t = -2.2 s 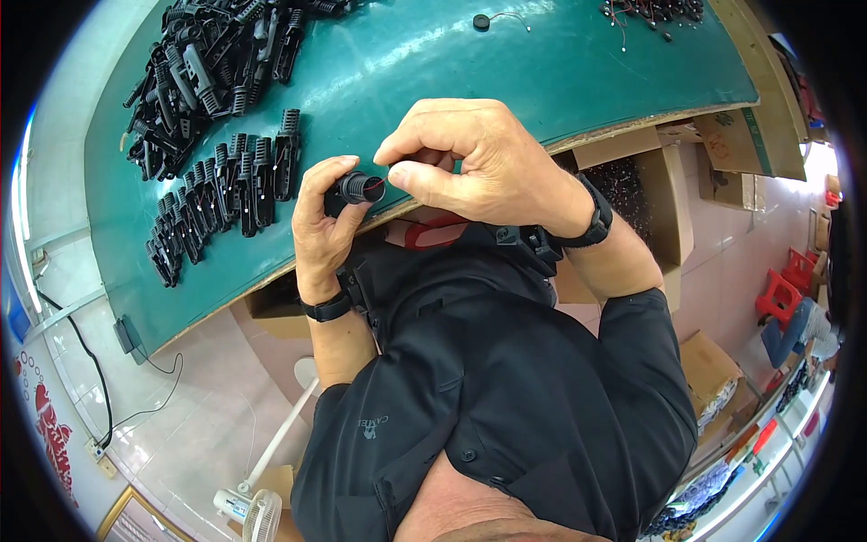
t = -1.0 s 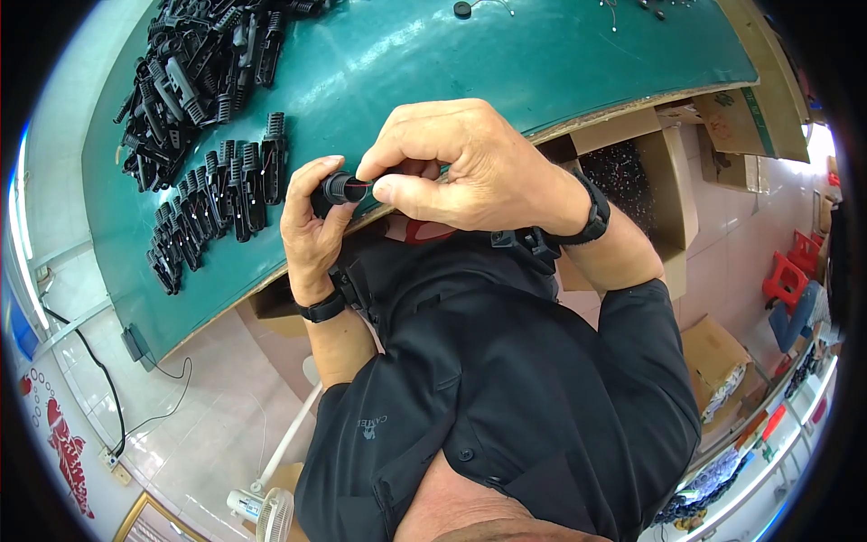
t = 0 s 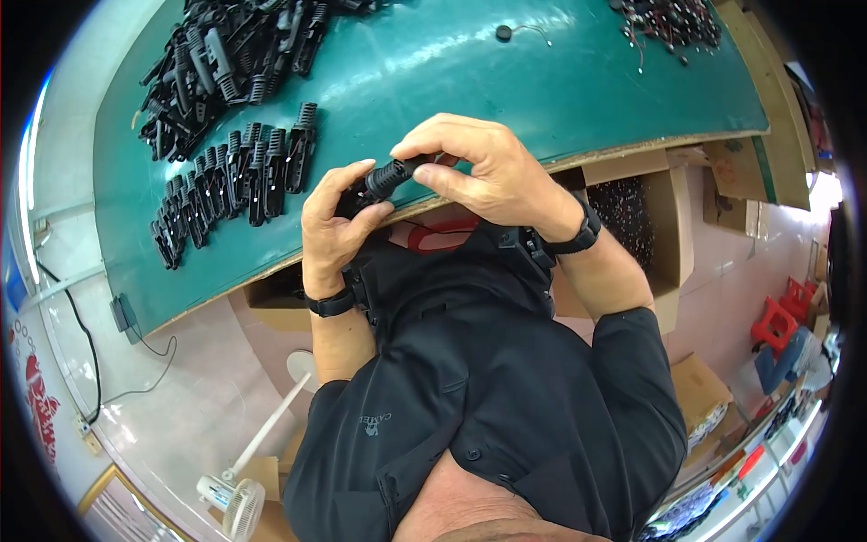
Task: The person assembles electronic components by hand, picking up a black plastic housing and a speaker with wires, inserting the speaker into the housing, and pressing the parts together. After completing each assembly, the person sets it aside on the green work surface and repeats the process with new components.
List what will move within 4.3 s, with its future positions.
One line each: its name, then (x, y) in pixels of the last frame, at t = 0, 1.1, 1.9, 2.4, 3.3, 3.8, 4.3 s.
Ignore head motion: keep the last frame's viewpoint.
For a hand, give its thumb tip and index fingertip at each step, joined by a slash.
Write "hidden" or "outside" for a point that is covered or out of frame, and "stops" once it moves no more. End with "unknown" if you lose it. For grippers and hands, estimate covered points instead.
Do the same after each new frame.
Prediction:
small speaker with wires: (424, 160) (410, 158) (401, 154) (399, 155) (412, 162) stops
right hand: (421, 171)/(400, 156) (420, 165)/(399, 149) (406, 199)/(401, 132) (401, 196)/(395, 135) (420, 168)/(420, 161) (430, 167)/(421, 159) (432, 171)/(422, 164)

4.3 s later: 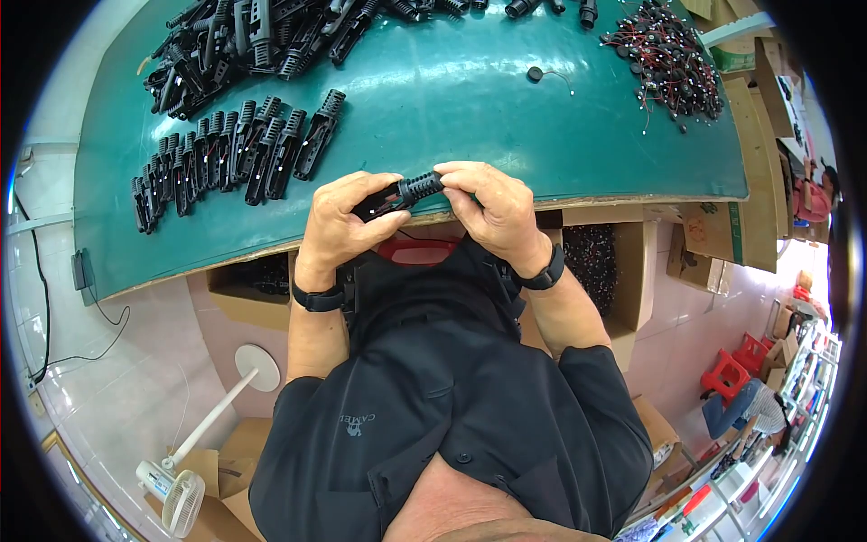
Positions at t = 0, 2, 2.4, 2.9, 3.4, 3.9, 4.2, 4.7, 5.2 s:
right hand: (452, 186)/(448, 178) (446, 201)/(438, 172) (447, 200)/(436, 174) (440, 202)/(435, 166) (416, 226)/(444, 153) (402, 226)/(440, 130) (390, 236)/(418, 128) (387, 235)/(424, 119) (381, 240)/(430, 126)

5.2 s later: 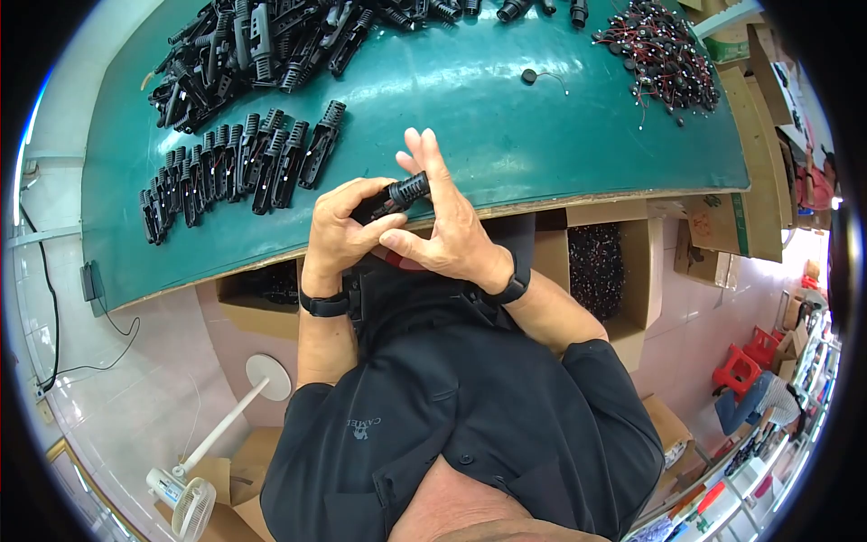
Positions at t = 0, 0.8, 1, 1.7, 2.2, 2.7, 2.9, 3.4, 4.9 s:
black plastic housing: (394, 196) (386, 195) (392, 197) (372, 190) (344, 171) (357, 179) (374, 186) (387, 192) (350, 169)
left hand: (401, 215)/(392, 183) (396, 217)/(388, 184) (396, 217)/(389, 185) (383, 206)/(366, 174) (353, 194)/(329, 164) (355, 207)/(338, 186) (366, 214)/(356, 199) (374, 216)/(368, 203) (342, 203)/(323, 179)

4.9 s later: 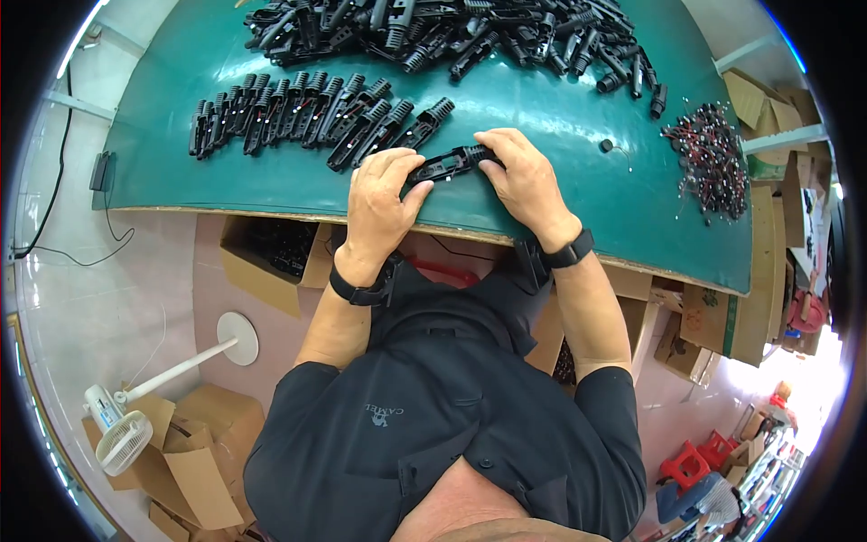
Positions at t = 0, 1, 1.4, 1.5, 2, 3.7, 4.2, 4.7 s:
black plastic housing: (448, 164) (415, 130) (419, 125) (418, 127) (364, 156) hidden hidden hidden
bunch of black housings: (385, 133) (385, 124) (389, 124) (389, 125) (354, 176) hidden hidden hidden
left hand: (426, 191)/(422, 162) (417, 178)/(399, 152) (423, 178)/(411, 156) (416, 180)/(406, 160) (357, 220)/(340, 203) (206, 230)/(200, 234) (214, 136)/(199, 128) (220, 133)/(213, 132)
right hand: (486, 165)/(480, 134) (444, 164)/(437, 128) (446, 170)/(441, 133) (449, 174)/(445, 136) (458, 189)/(456, 153) (329, 234)/(334, 166) (338, 228)/(323, 176) (339, 227)/(324, 179)

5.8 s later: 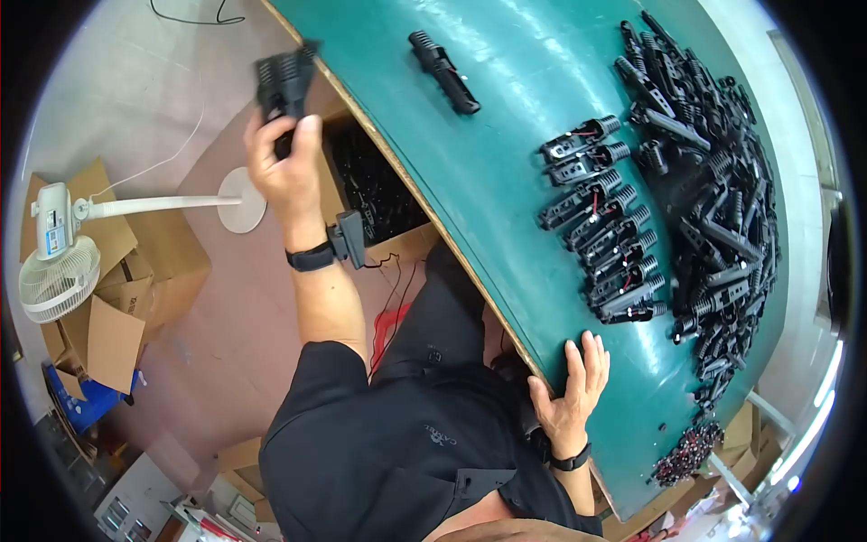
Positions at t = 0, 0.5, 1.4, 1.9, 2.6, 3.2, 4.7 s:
black plastic housing: (444, 73) (444, 73) (444, 73) (513, 83) (560, 100) hidden hidden
bunch of black housings: (583, 150) (583, 150) (583, 150) (583, 150) (583, 145) (347, 172) hidden
left hand: (316, 123)/(296, 120) (365, 168)/(358, 166) (348, 101)/(323, 77) (525, 144)/(515, 99) (557, 152)/(543, 125) (351, 187)/(353, 187) (599, 262)/(615, 204)
right hand: (535, 377)/(569, 345) (530, 381)/(571, 346) (531, 374)/(572, 340) (536, 382)/(576, 348) (537, 385)/(573, 354) (531, 375)/(567, 342) (565, 378)/(612, 346)

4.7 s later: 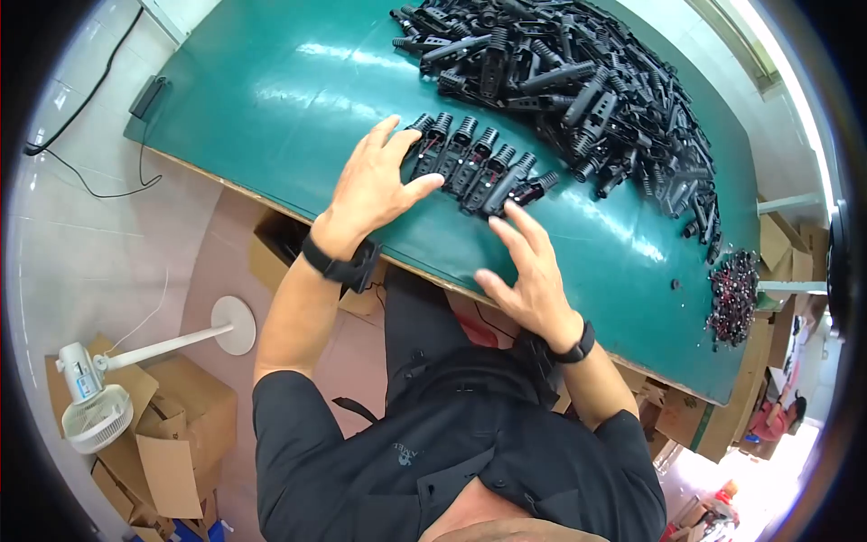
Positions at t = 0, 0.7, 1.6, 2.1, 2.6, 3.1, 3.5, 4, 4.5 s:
bunch of black housings: (501, 180) (501, 180) (501, 180) (501, 180) (501, 180) (500, 184) (489, 182) (464, 179) (454, 177)
left hand: (430, 173)/(413, 130) (423, 165)/(411, 140) (322, 235)/(318, 236) (317, 198)/(312, 198) (260, 219)/(256, 216) (477, 204)/(458, 149) (495, 229)/(473, 177) (459, 228)/(451, 185) (439, 213)/(437, 187)
right hand: (479, 277)/(493, 223) (493, 261)/(496, 222) (486, 276)/(497, 253) (490, 284)/(506, 263) (486, 273)/(493, 250) (517, 222)/(520, 192) (509, 226)/(499, 200) (488, 222)/(482, 198) (478, 233)/(471, 211)

